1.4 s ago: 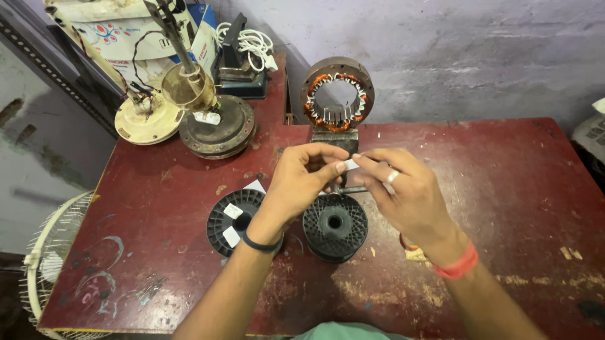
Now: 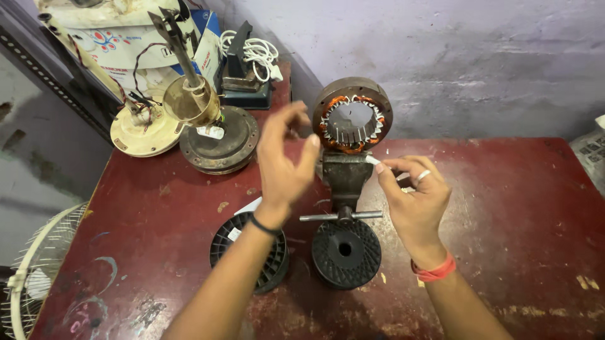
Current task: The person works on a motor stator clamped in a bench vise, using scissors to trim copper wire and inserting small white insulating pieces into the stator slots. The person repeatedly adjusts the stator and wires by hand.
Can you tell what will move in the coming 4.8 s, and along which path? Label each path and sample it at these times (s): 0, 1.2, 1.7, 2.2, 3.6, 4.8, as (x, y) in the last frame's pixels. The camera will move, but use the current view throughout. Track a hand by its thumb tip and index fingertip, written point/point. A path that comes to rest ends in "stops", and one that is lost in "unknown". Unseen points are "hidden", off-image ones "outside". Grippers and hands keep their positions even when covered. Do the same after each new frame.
small white insulating paper piece: (372, 161) (348, 138) (344, 136) (343, 136) (352, 139) (348, 137)
left hand: (319, 142)/(306, 110) (346, 143)/(337, 113) (344, 144)/(334, 111) (343, 145)/(335, 113) stops
right hand: (378, 167)/(382, 163) (349, 144)/(354, 147) (342, 142)/(348, 144) (346, 142)/(349, 136) (365, 143)/(373, 139) (353, 140)/(366, 109)

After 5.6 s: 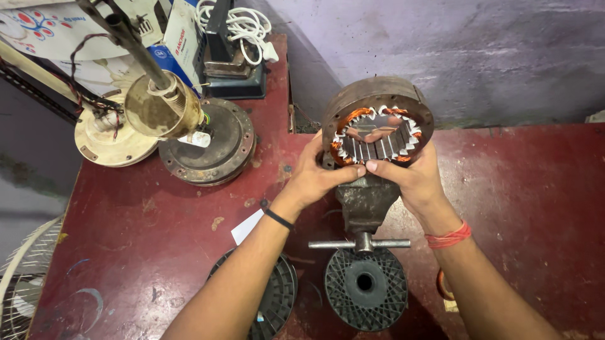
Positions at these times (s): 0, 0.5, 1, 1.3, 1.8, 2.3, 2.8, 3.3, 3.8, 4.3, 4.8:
thin copper wire strand: hidden hidden hidden hidden hidden hidden hidden (408, 291) (349, 206) (341, 172) (339, 172)
left hand: (362, 173)/(356, 137) (361, 172)/(355, 139) (359, 173)/(353, 137) (359, 170)/(353, 136) (362, 172)/(355, 135) (360, 179)/(352, 117) (356, 266)/(324, 200) outside/(358, 313) (296, 213)/(312, 178) (303, 138)/(325, 101) (314, 148)/(337, 116)
right hand: (370, 164)/(387, 121) (376, 171)/(385, 126) (371, 166)/(386, 128) (375, 166)/(385, 119) (373, 166)/(388, 130) (424, 193)/(444, 151) (451, 292)/(449, 275) (414, 298)/(412, 284) (358, 207)/(367, 199) (342, 174)/(350, 173) (343, 174)/(350, 173)

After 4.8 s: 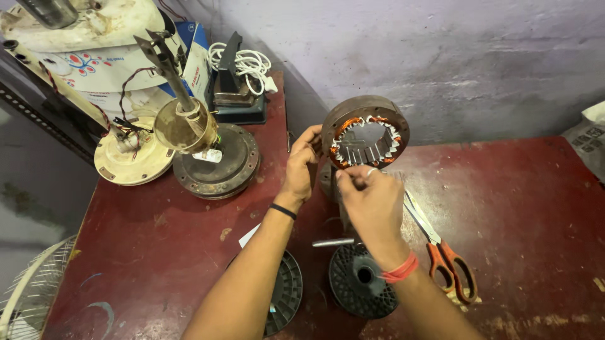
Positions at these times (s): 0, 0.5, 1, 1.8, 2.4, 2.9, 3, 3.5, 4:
thin copper wire strand: (337, 171) (351, 140) (346, 139) (344, 155) (340, 158) (343, 149) (342, 150) (341, 162) (344, 154)
right hand: (342, 172)/(347, 172) (359, 142)/(361, 148) (352, 138)/(349, 138) (346, 160)/(344, 153) (342, 161)/(340, 159) (344, 153)/(341, 152) (344, 153)/(341, 151) (344, 164)/(343, 163) (346, 160)/(347, 151)

